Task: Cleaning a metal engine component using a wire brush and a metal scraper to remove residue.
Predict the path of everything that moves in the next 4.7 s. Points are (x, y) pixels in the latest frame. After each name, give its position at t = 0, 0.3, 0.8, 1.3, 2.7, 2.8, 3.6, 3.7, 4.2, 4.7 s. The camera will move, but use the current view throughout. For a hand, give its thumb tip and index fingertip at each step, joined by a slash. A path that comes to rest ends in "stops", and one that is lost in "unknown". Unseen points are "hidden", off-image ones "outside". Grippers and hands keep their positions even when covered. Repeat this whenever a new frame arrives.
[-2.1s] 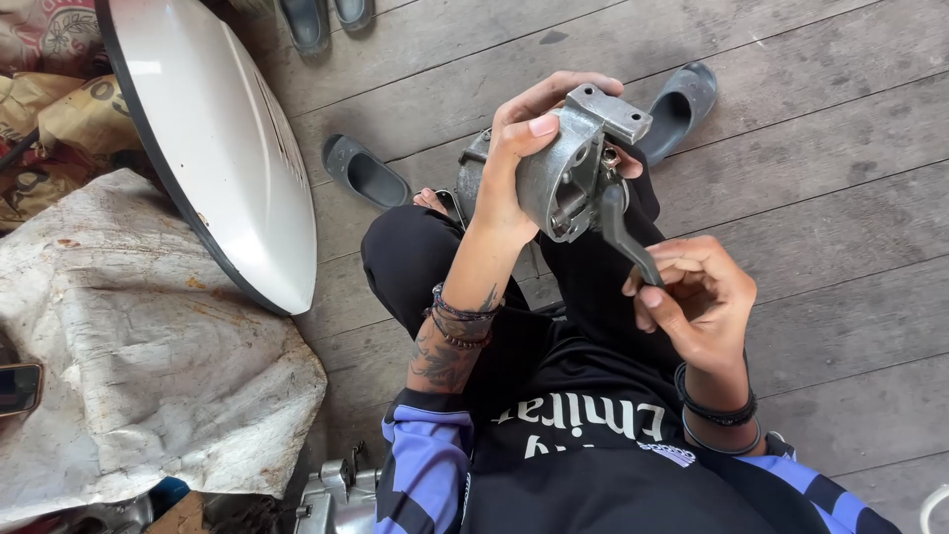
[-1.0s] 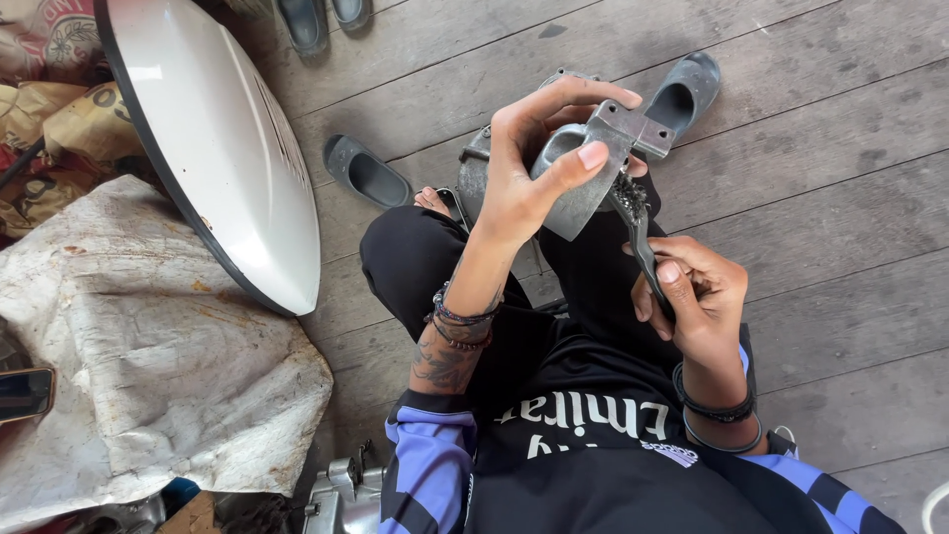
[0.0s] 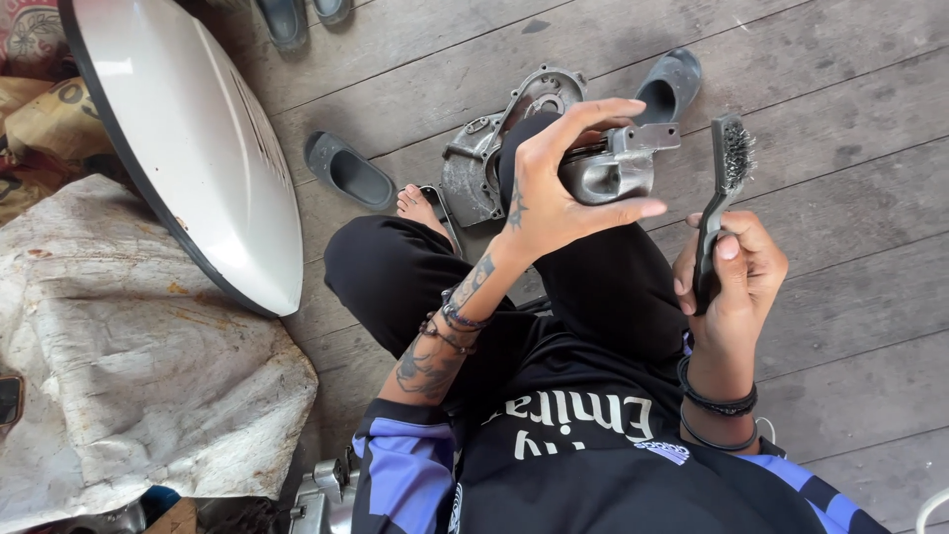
small grey metal engine component with bracket: (617, 163) (616, 185) (631, 191) (614, 226) (602, 233) (605, 232) (598, 223) stops
black-handled wire brush: (713, 215) (715, 217) (738, 218) (703, 241) (712, 268) (729, 257) (706, 272) (728, 242) (710, 265) (706, 266)
left hand: (665, 208)/(633, 112) (653, 234)/(644, 144) (671, 250)/(638, 157) (646, 250)/(633, 184) (617, 211)/(631, 209) (619, 202)/(636, 208) (630, 209)/(635, 218) (624, 204)/(634, 213) (628, 210)/(634, 217) (631, 210)/(637, 220)
right hand: (728, 237)/(690, 227) (745, 237)/(690, 221) (755, 225)/(730, 209) (686, 260)/(709, 244) (704, 285)/(708, 257) (735, 255)/(719, 253) (703, 279)/(714, 261) (722, 249)/(737, 253) (701, 279)/(711, 262) (696, 283)/(711, 267)

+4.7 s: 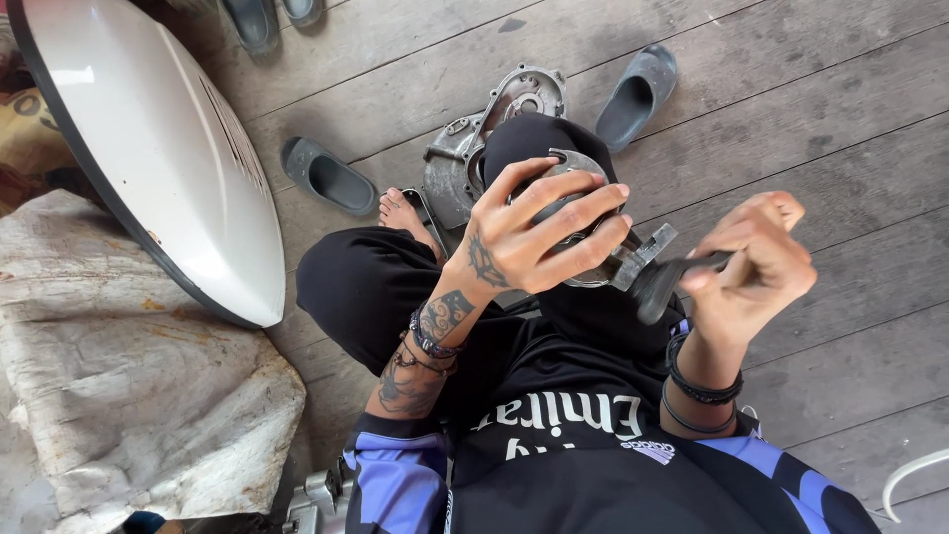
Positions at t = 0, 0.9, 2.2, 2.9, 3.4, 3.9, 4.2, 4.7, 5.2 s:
small grey metal engine component with bracket: (587, 227) (596, 244) (587, 222) (588, 212) (591, 227) (590, 230) (593, 233) stops
black-handled wire brush: (692, 266) (681, 217) (696, 187) (732, 229) (729, 217) (728, 220) (729, 226) (738, 226) (724, 241)
left hand: (617, 213)/(624, 222) (600, 241)/(642, 181) (587, 177)/(617, 157) (612, 229)/(634, 161) (620, 254)/(642, 182) (621, 258)/(644, 186) (622, 263)/(648, 193) stops
right hand: (684, 283)/(696, 265) (675, 230)/(684, 213) (683, 180)/(688, 192) (742, 223)/(730, 232) (705, 240)/(724, 216) (708, 236)/(728, 218) (712, 248)/(731, 223) (719, 240)/(738, 224) (706, 264)/(728, 234)

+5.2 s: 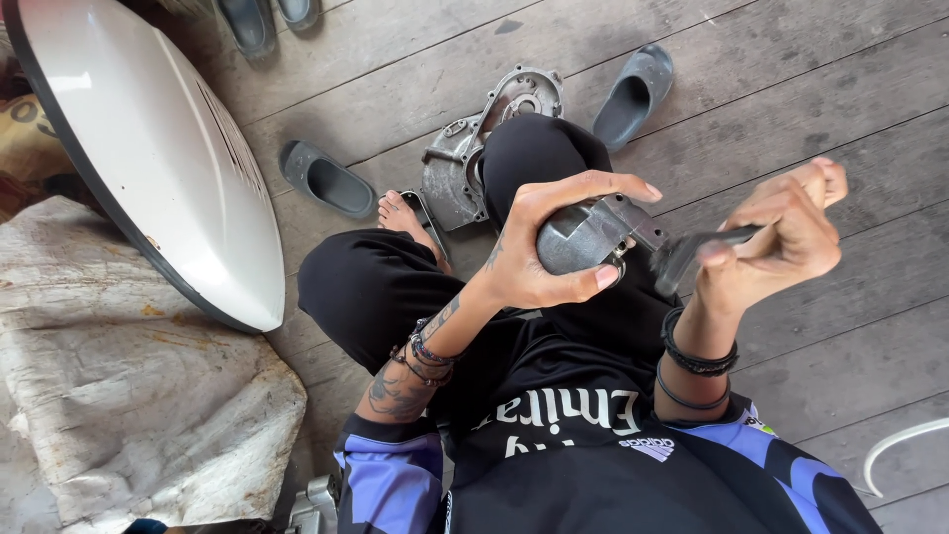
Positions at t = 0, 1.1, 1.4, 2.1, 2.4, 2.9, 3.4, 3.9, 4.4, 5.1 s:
small grey metal engine component with bracket: (590, 237) (593, 243) (598, 245) (572, 206) (575, 221) (575, 216) (566, 211) (555, 199) stops
black-handled wire brush: (721, 239) (715, 248) (726, 244) (679, 227) (637, 230) (652, 222) (633, 228) (618, 220) (648, 206) (677, 196)
left hand: (621, 267)/(647, 196) (619, 272)/(651, 203) (626, 272)/(652, 205) (592, 235)/(604, 147) (605, 245)/(591, 163) (607, 235)/(588, 161) (595, 234)/(582, 162) (569, 202)/(565, 140) (572, 199)/(563, 138) (578, 202)/(566, 141)
right hand: (703, 262)/(724, 232) (696, 273)/(722, 243) (712, 265)/(725, 238) (692, 221)/(659, 214) (615, 238)/(625, 237) (632, 230)/(639, 225) (623, 238)/(604, 238) (612, 224)/(605, 230) (641, 213)/(624, 222) (674, 211)/(648, 219)

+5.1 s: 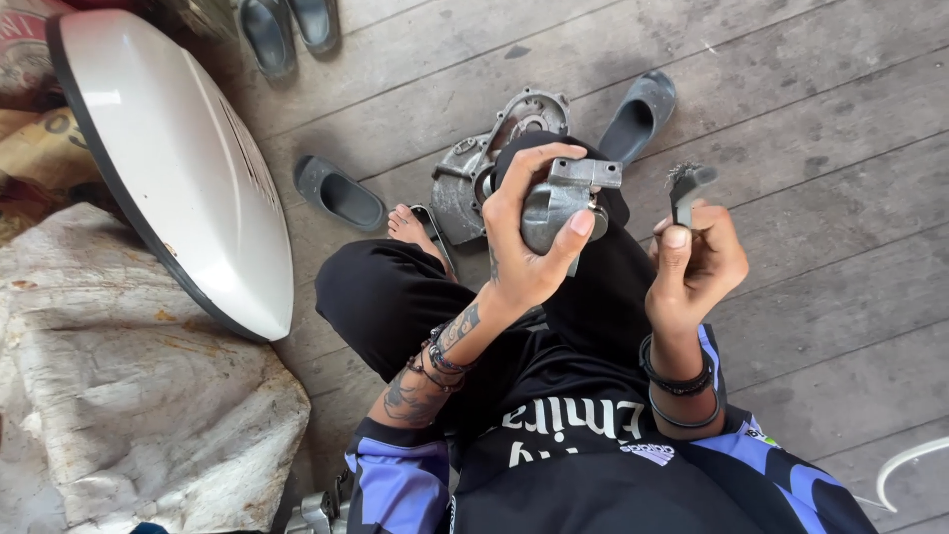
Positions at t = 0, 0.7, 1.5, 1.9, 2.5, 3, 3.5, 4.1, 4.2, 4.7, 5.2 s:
small grey metal engine component with bracket: (568, 208) (569, 211) (570, 213) (564, 207) (575, 214) (566, 212) (573, 212) (560, 210) (557, 210) (566, 222) (570, 231)
black-handled wire brush: (682, 212) (670, 223) (632, 226) (651, 219) (629, 231) (620, 225) (631, 226) (658, 215) (647, 228) (667, 227) (654, 254)
left hand: (590, 214)/(578, 158) (592, 221)/(580, 165) (595, 221)/(582, 161) (586, 212)/(576, 158) (604, 227)/(589, 169) (592, 219)/(579, 160) (603, 226)/(587, 166) (582, 214)/(573, 160) (581, 217)/(569, 160) (624, 242)/(575, 165) (612, 233)/(593, 188)
right hand: (680, 226)/(654, 234) (668, 236)/(647, 245) (629, 233)/(618, 245) (649, 228)/(630, 239) (627, 240)/(614, 252) (620, 235)/(608, 247) (632, 236)/(617, 250) (658, 226)/(635, 236) (645, 238)/(626, 247) (680, 233)/(646, 243) (649, 253)/(642, 245)

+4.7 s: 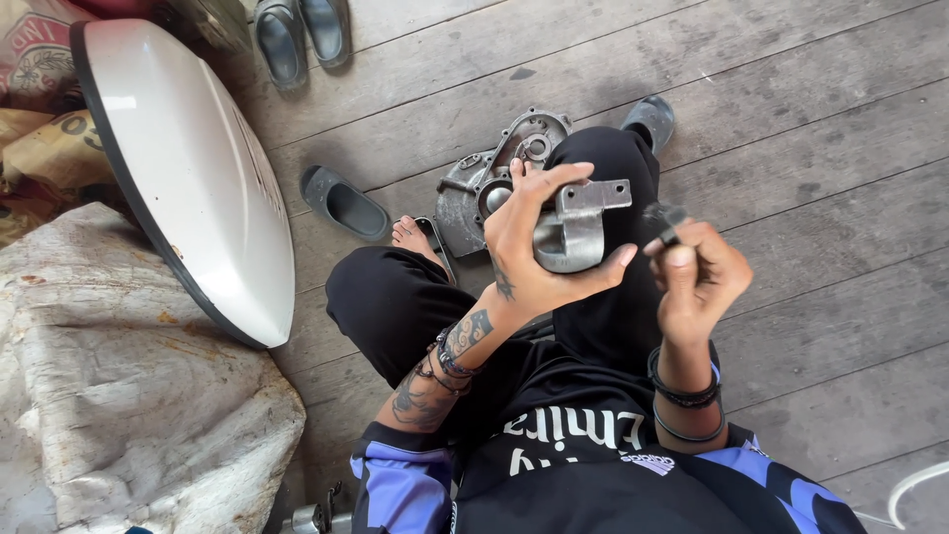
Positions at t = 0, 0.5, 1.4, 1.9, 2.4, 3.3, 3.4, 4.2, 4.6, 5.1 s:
black-handled wire brush: (669, 237) (657, 262) (703, 239) (670, 252) (664, 256) (676, 240) (663, 258) (660, 259) (672, 252) (643, 270)
left hand: (629, 247)/(585, 173) (618, 238)/(601, 196) (624, 217)/(622, 208) (614, 210)/(621, 203) (614, 218)/(625, 208) (610, 217)/(622, 205) (612, 218)/(624, 203) (613, 218)/(628, 206) stops
right hand: (682, 242)/(648, 253) (652, 260)/(645, 254) (688, 234)/(691, 241) (652, 251)/(659, 254) (640, 252)/(653, 263) (653, 237)/(662, 256) (642, 254)/(650, 264) (637, 256)/(648, 267) (653, 247)/(658, 261) (625, 266)/(637, 278)

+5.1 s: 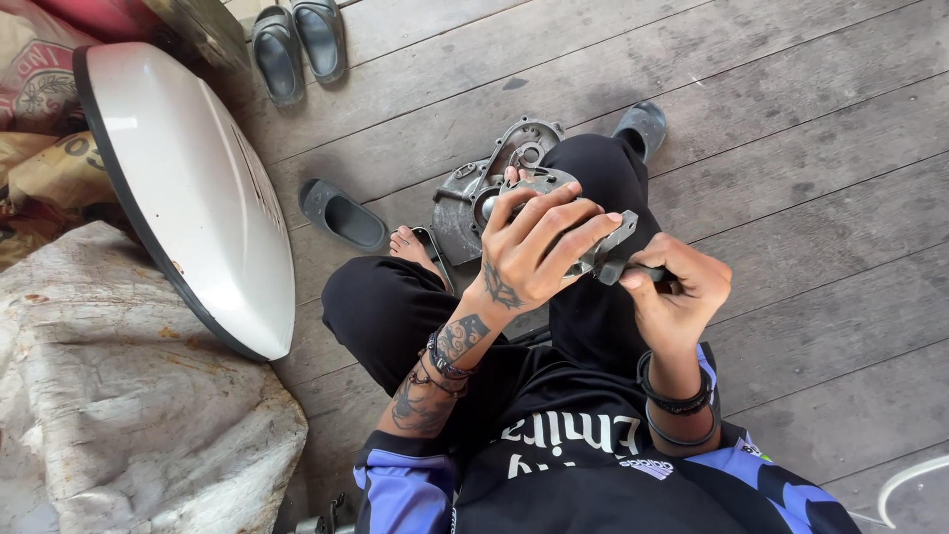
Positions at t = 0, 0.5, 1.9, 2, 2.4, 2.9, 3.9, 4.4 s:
small grey metal engine component with bracket: (566, 227) (571, 232) (571, 232) (572, 232) (551, 231) (554, 216) (574, 200) (576, 206)
black-handled wire brush: (635, 273) (631, 275) (659, 250) (676, 244) (690, 238) (611, 271) (620, 293) (639, 290)
left hand: (601, 224)/(618, 216) (613, 237)/(623, 221) (618, 248)/(616, 220) (617, 248)/(615, 217) (577, 249)/(548, 189) (539, 195)/(542, 149) (609, 201)/(589, 150) (602, 202)/(589, 151)
right hand: (617, 269)/(630, 281) (607, 287)/(630, 275) (635, 249)/(658, 254) (648, 242)/(669, 247) (686, 239)/(680, 240) (554, 285)/(600, 208) (566, 276)/(617, 217) (597, 267)/(622, 210)

